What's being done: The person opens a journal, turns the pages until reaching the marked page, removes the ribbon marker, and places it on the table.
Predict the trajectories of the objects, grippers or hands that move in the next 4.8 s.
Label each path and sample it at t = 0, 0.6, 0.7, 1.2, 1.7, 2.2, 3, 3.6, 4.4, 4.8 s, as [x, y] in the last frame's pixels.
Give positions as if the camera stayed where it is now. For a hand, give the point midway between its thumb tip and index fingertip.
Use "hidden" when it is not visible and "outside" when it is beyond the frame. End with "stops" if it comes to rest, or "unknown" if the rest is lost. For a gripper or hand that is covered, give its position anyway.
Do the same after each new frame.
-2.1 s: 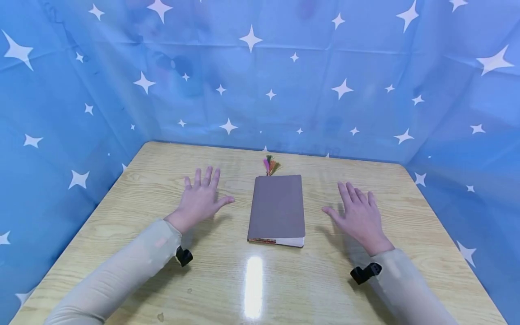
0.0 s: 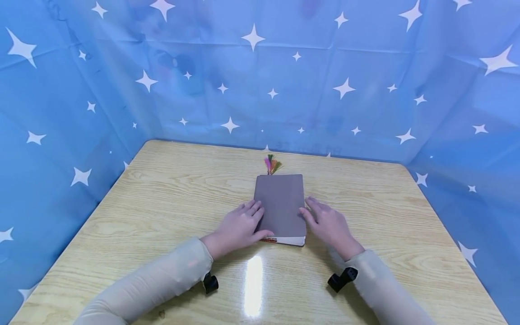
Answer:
brown journal with white pages: [279, 209] [278, 208] [278, 208] [278, 207] [274, 208] [268, 207] [255, 205] stops
left hand: [274, 221] [281, 226] [281, 225] [277, 218] [268, 211] [253, 206] [239, 214] [240, 219] unknown
right hand: [310, 205] [309, 201] [309, 200] [309, 201] [300, 216] [300, 219] [301, 220] [300, 221] [299, 226] [298, 225]

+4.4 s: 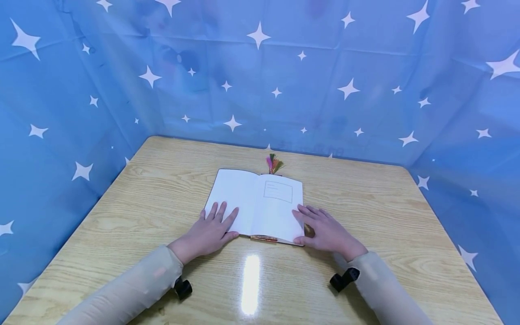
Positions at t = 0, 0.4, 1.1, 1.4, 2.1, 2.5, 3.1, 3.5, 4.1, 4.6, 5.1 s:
right hand: [301, 226] [300, 225] [301, 219] [300, 215] [292, 207] [289, 207] [290, 209] [290, 212] [292, 221] [295, 227] [295, 229]

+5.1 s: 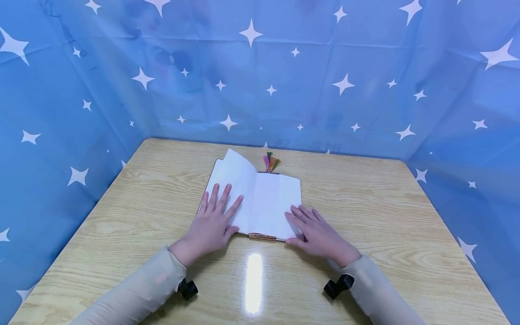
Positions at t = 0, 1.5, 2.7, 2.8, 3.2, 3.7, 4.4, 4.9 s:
right hand: [292, 227] [292, 228] [286, 221] [286, 221] [282, 221] [279, 220] [274, 215] [273, 218]

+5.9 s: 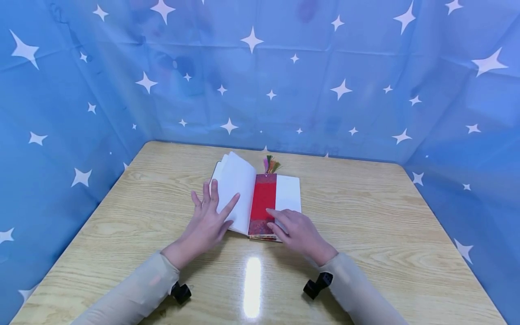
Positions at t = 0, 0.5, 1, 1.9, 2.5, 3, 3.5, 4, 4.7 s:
red bookmark with pink tassel: [263, 205] [263, 205] [263, 205] [263, 204] [266, 202] [272, 202] [284, 205] [296, 205] [313, 209]
left hand: [240, 209] [238, 216] [237, 220] stops
right hand: [274, 221] [275, 213] [281, 199] [280, 196] [283, 196] [289, 195] [301, 198] [313, 199] [331, 205]

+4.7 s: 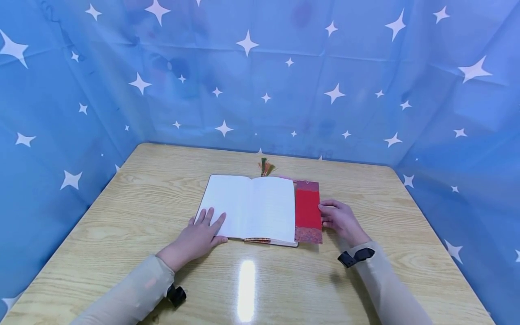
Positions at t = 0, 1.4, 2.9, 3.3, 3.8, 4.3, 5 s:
red bookmark with pink tassel: [308, 211] [318, 219] [320, 213] stops
right hand: [325, 206] [331, 213] [293, 226] [292, 228] [291, 226] [286, 223] [281, 216]

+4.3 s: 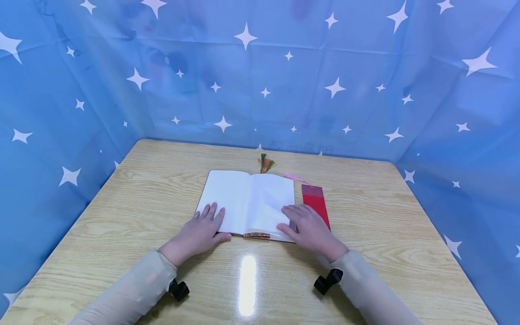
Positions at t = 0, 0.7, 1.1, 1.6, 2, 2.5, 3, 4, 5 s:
left hand: [233, 223] [239, 218] [240, 216] [244, 210] [245, 211] [241, 211] [237, 210] [239, 216] unknown
right hand: [286, 219] [280, 212] [280, 209] [282, 207] [290, 203] [292, 207] [290, 213] [290, 222] [288, 226]

